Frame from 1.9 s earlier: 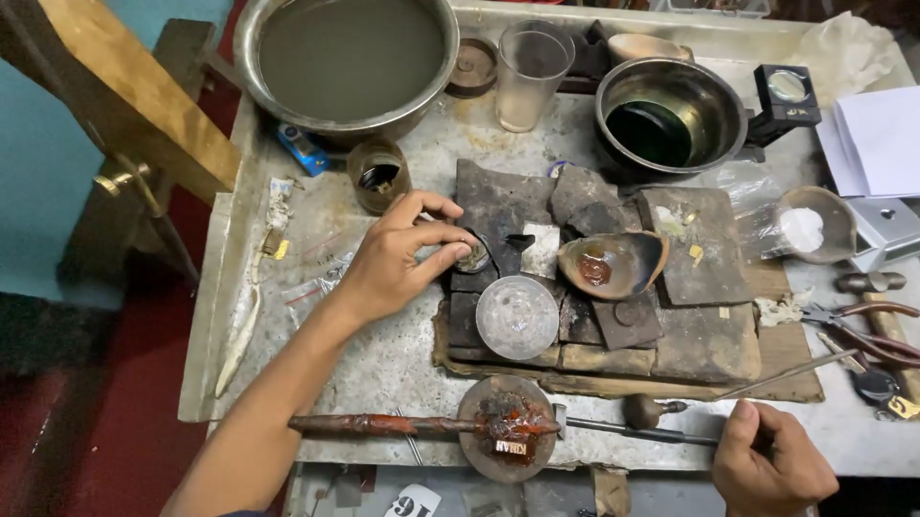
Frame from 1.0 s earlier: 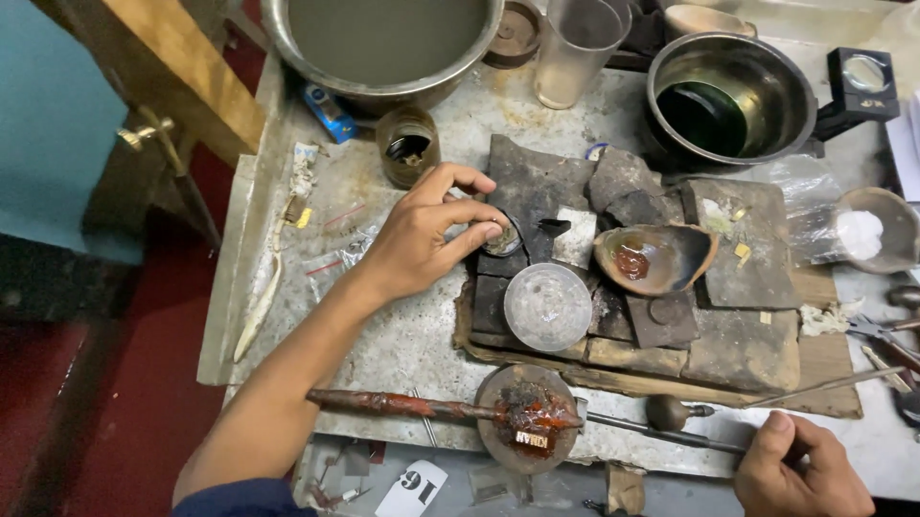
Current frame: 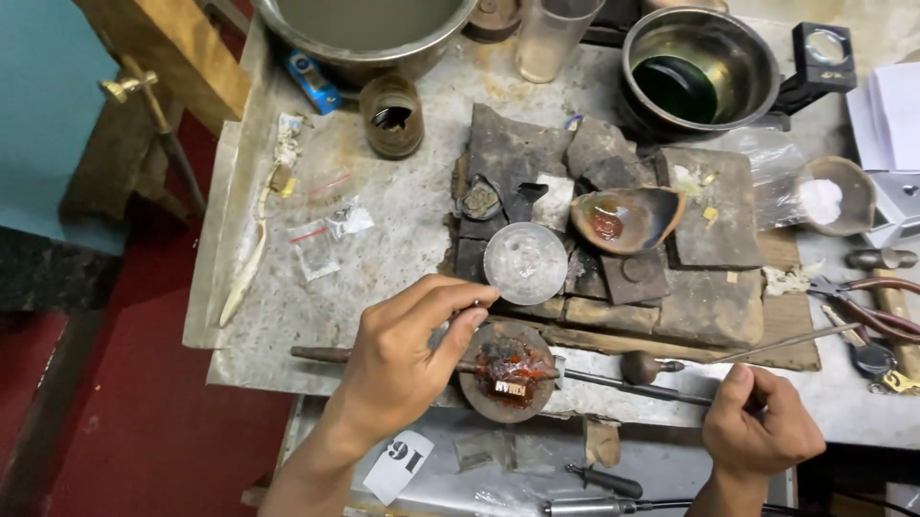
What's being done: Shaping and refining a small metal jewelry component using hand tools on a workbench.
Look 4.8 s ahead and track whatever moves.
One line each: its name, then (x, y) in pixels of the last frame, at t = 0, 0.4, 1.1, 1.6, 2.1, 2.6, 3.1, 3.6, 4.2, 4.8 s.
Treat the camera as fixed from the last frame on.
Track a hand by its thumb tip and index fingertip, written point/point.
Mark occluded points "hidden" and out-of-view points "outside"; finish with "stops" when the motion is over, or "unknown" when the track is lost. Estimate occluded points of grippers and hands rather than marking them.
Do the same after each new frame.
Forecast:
tiny metal punch: (484, 304) (514, 270) (527, 264) (519, 260) (524, 259) (521, 257) (522, 258) (522, 257) (524, 257) (492, 352)
left hand: (478, 316)/(490, 291) (516, 277)/(521, 258) (526, 272)/(535, 252) (517, 266)/(528, 252) (520, 266)/(532, 246) (521, 264)/(531, 243) (519, 267)/(531, 241) (518, 267)/(530, 241) (517, 265)/(531, 242) (490, 353)/(500, 339)

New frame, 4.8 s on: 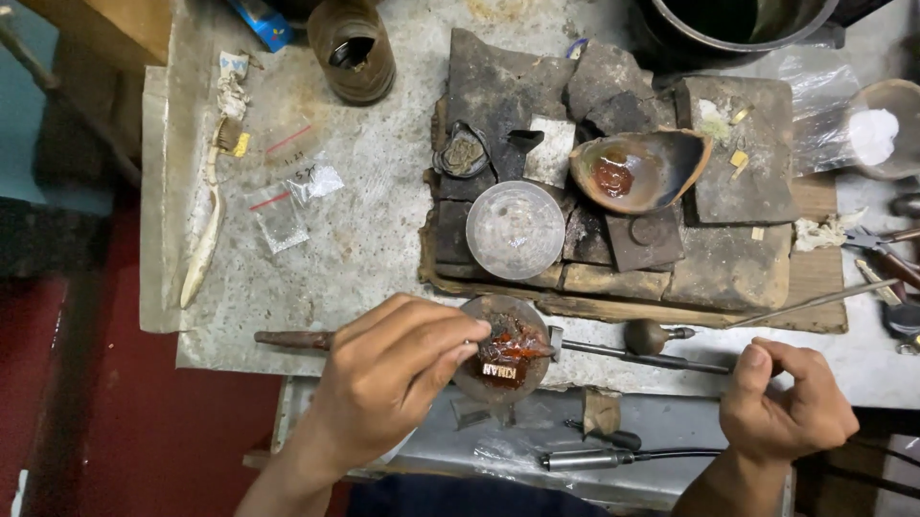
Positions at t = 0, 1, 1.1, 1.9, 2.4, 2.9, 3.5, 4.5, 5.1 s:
small metal hammer with dark handle: (673, 362) (680, 386) (688, 390) (685, 395) (674, 400) (656, 397) (622, 410) (613, 411) (644, 405)
tiny metal punch: (471, 342) (495, 378) (496, 377) (496, 374) (497, 372) (499, 372) (498, 376) hidden (495, 376)
left hand: (469, 342)/(481, 326) (488, 377)/(501, 368) (489, 377)/(499, 367) (488, 376)/(499, 365) (491, 374)/(500, 364) (492, 374)/(500, 363) (496, 377)/(497, 365) (489, 372)/(492, 365) (490, 376)/(500, 368)
right hand: (768, 344)/(762, 342) (703, 395)/(690, 376) (710, 398)/(697, 379) (700, 409)/(696, 383) (688, 408)/(684, 384) (676, 404)/(668, 376) (632, 422)/(640, 391) (625, 427)/(630, 394) (653, 408)/(656, 390)

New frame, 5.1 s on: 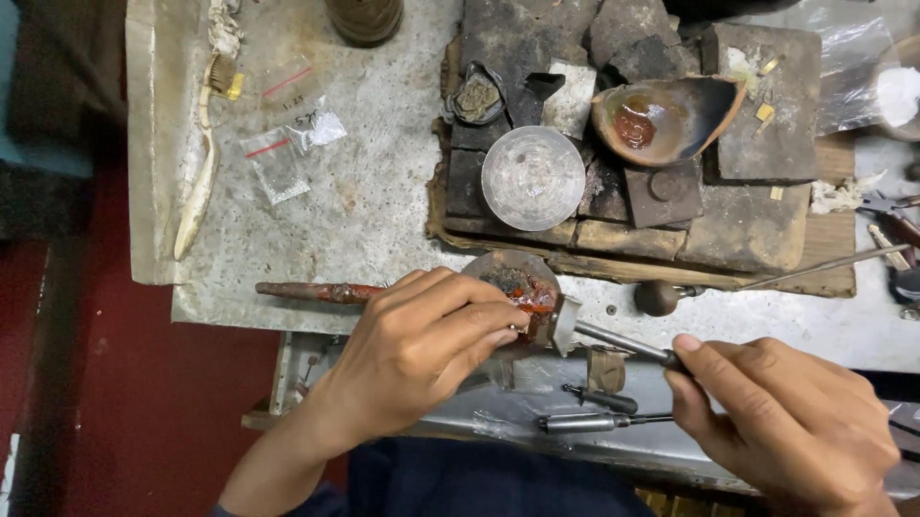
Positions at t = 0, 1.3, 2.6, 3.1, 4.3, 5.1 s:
small metal hammer with dark handle: (667, 358) (782, 309) (780, 312) (780, 309) (778, 308) (769, 312)
tiny metal punch: (515, 327) (537, 177) (540, 182) (512, 329) (514, 327) (519, 321)
left hand: (508, 328)/(520, 318) (539, 189)/(548, 162) (539, 191)/(548, 169) (509, 329)/(517, 315) (513, 331)/(515, 318) (516, 324)/(517, 312)
right hand: (676, 361)/(681, 342) (785, 322)/(793, 301) (782, 322)/(792, 303) (784, 321)/(790, 300) (783, 318)/(793, 298) (772, 324)/(777, 302)

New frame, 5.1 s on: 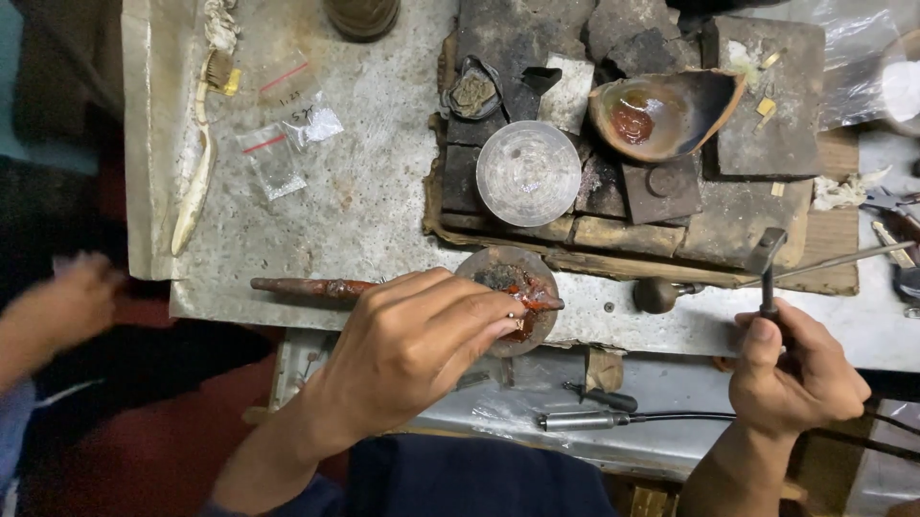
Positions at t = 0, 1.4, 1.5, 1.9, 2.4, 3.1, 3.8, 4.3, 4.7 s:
small metal hammer with dark handle: (768, 309) (625, 359) (626, 357) (624, 359) (753, 308) (758, 282) (749, 283) stops
tiny metal punch: (512, 316) (509, 323) (510, 323) (508, 326) (479, 288) (463, 75) (524, 171) (530, 176) (534, 173)
left hand: (509, 319)/(510, 307) (504, 325)/(505, 316) (507, 325)/(504, 317) (505, 324)/(502, 321) (483, 293)/(491, 279) (464, 88)/(465, 67) (524, 181)/(536, 165) (527, 187)/(540, 164) (532, 183)/(544, 163)
right hand: (770, 320)/(776, 299) (638, 366)/(642, 343) (639, 363)/(642, 341) (637, 366)/(639, 341) (757, 315)/(772, 294) (767, 295)/(775, 280) (759, 298)/(770, 282) stops

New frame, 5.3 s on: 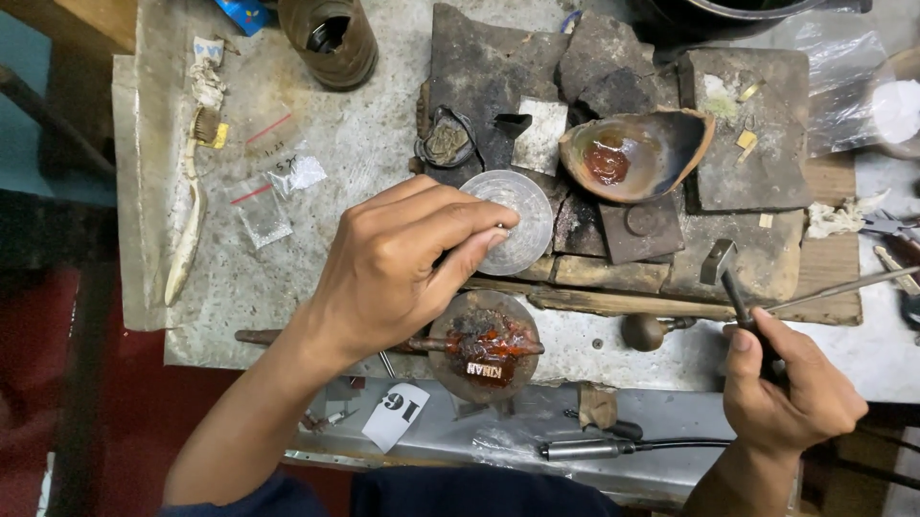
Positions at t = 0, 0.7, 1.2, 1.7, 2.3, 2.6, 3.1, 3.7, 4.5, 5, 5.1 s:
tiny metal punch: (502, 225) (491, 215) (487, 213) (473, 210) (466, 220) (466, 218) (466, 219) (476, 286) (476, 376) stops
left hand: (500, 234)/(510, 216) (494, 225)/(499, 203) (489, 220)/(495, 205) (479, 215)/(475, 217) (472, 227)/(471, 214) (475, 225)/(474, 212) (475, 225)/(474, 215) (485, 293)/(487, 280) (481, 381)/(477, 365) stops

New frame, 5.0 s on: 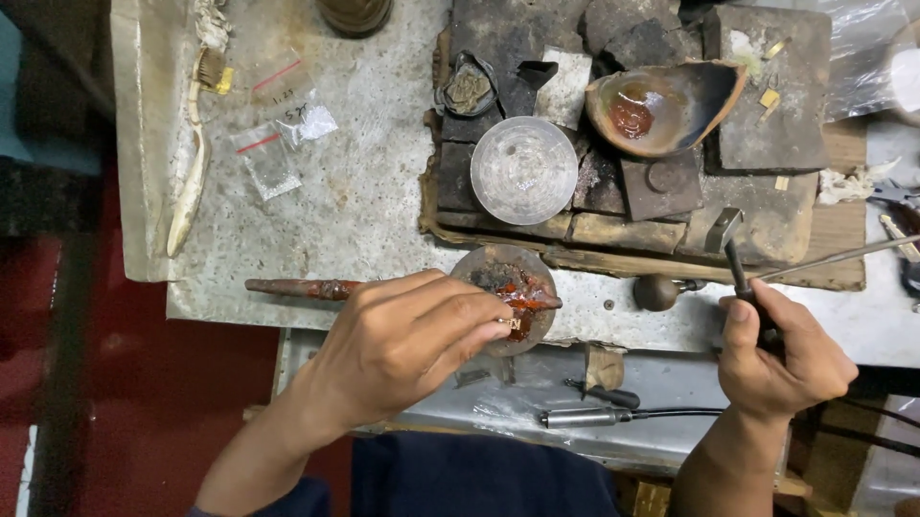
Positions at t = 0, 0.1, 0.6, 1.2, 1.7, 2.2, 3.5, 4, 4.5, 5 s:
small metal hammer with dark handle: (742, 289) (742, 289) (741, 289) (741, 289) (650, 360) (623, 358) (747, 282) (741, 287) (618, 408) (579, 403)
tiny metal punch: (499, 320) (500, 321) (502, 320) (506, 319) (513, 320) (509, 323) hidden hidden (511, 403) (520, 406)
left hand: (505, 326)/(501, 313) (505, 326)/(501, 314) (506, 324)/(503, 312) (508, 326)/(504, 310) (510, 323)/(510, 310) (505, 326)/(503, 312) (320, 311)/(303, 317) (422, 358)/(431, 352) (509, 413)/(511, 393) (513, 419)/(514, 401)
right hand: (747, 301)/(759, 280) (746, 301)/(760, 280) (746, 301)/(758, 281) (744, 301)/(759, 281) (663, 381)/(670, 345) (636, 363)/(640, 345) (750, 295)/(761, 274) (748, 299)/(760, 276) (569, 419)/(563, 408) (523, 414)/(530, 407)

